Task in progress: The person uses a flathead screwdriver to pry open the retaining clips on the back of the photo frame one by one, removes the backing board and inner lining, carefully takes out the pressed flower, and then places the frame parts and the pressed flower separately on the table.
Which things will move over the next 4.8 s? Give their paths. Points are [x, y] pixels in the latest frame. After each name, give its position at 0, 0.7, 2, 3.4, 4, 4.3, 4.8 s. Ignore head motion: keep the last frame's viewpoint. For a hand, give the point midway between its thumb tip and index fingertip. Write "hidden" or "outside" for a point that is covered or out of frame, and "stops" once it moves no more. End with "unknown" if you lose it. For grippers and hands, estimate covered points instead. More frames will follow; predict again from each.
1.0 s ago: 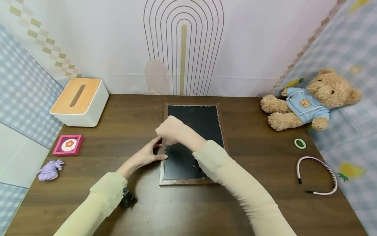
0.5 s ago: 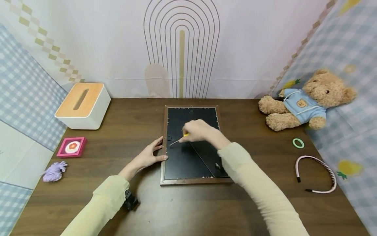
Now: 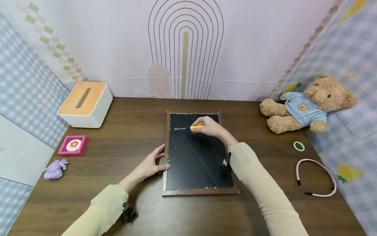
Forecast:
yellow-handled flathead screwdriver: [190, 128] [187, 126] hidden [215, 112] [221, 114] [222, 117] [218, 124]
brown wooden photo frame: [197, 151] [198, 156] [197, 155] [197, 159] [194, 160] [195, 163] [192, 165]
black backing board with stand: [197, 151] [198, 156] [197, 155] [197, 159] [194, 160] [195, 163] [192, 165]
left hand: [168, 155] [170, 129] [171, 128] [166, 133] [154, 139] [163, 129] [166, 126]
right hand: [193, 129] [191, 127] [171, 118] [217, 113] [223, 115] [224, 119] [219, 125]

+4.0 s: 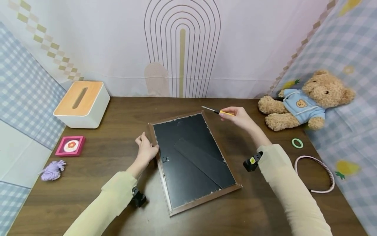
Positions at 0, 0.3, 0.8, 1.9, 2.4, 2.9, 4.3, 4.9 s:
yellow-handled flathead screwdriver: [219, 112] [220, 115] [216, 123] [197, 124] [181, 131] [177, 129] [168, 126] [182, 125]
brown wooden photo frame: [192, 159] [193, 162] [191, 164] [201, 151] stops
black backing board with stand: [192, 159] [193, 162] [191, 164] [201, 151] stops
left hand: [152, 139] [161, 129] [164, 125] [159, 153] [162, 134] stops
right hand: [221, 114] [222, 117] [217, 123] [200, 126] [183, 130] [181, 130] [170, 128] [166, 125]

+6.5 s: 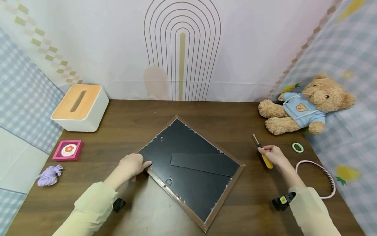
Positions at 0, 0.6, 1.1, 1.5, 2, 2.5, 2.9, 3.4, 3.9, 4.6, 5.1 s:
yellow-handled flathead screwdriver: [263, 153] [276, 180] [278, 185] stops
brown wooden photo frame: [190, 168] [189, 155] [187, 151] [188, 151] [183, 143] stops
black backing board with stand: [190, 168] [189, 155] [187, 151] [188, 151] [183, 143] [182, 143] [182, 142] [183, 142] [184, 141] [184, 139] [193, 141]
left hand: [147, 166] [150, 140] [152, 133] [155, 144] [156, 128] [157, 133] [156, 138] stops
right hand: [261, 149] [275, 177] [278, 179] [251, 155] [208, 147] [198, 149] [196, 148] [198, 146] [198, 148] [200, 149] [208, 147]

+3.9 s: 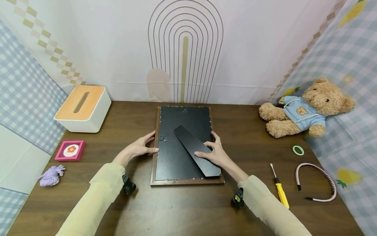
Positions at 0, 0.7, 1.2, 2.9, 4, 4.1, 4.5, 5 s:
black backing board with stand: [186, 142] [187, 140] [195, 142] hidden [242, 134] stops
right hand: [200, 150] [202, 150] [210, 149] unknown

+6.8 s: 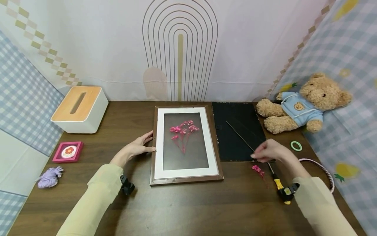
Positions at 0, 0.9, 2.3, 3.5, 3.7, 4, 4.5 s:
branching pale pink pressed flower sprig: [188, 128] [187, 130] [242, 169] stops
dense bright pink pressed flower sprig: [176, 130] [176, 130] [176, 130] [200, 130] [218, 143] [231, 170] [231, 172]

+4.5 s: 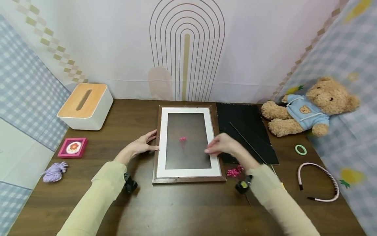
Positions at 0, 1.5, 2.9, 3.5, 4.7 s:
white rectangular mat liner: [187, 141] [187, 141] [188, 142] [154, 118] [130, 132]
tiny pink pressed flower sprig: [183, 140] [235, 178] hidden hidden hidden
right hand: [209, 151] [238, 180] [216, 133] stops

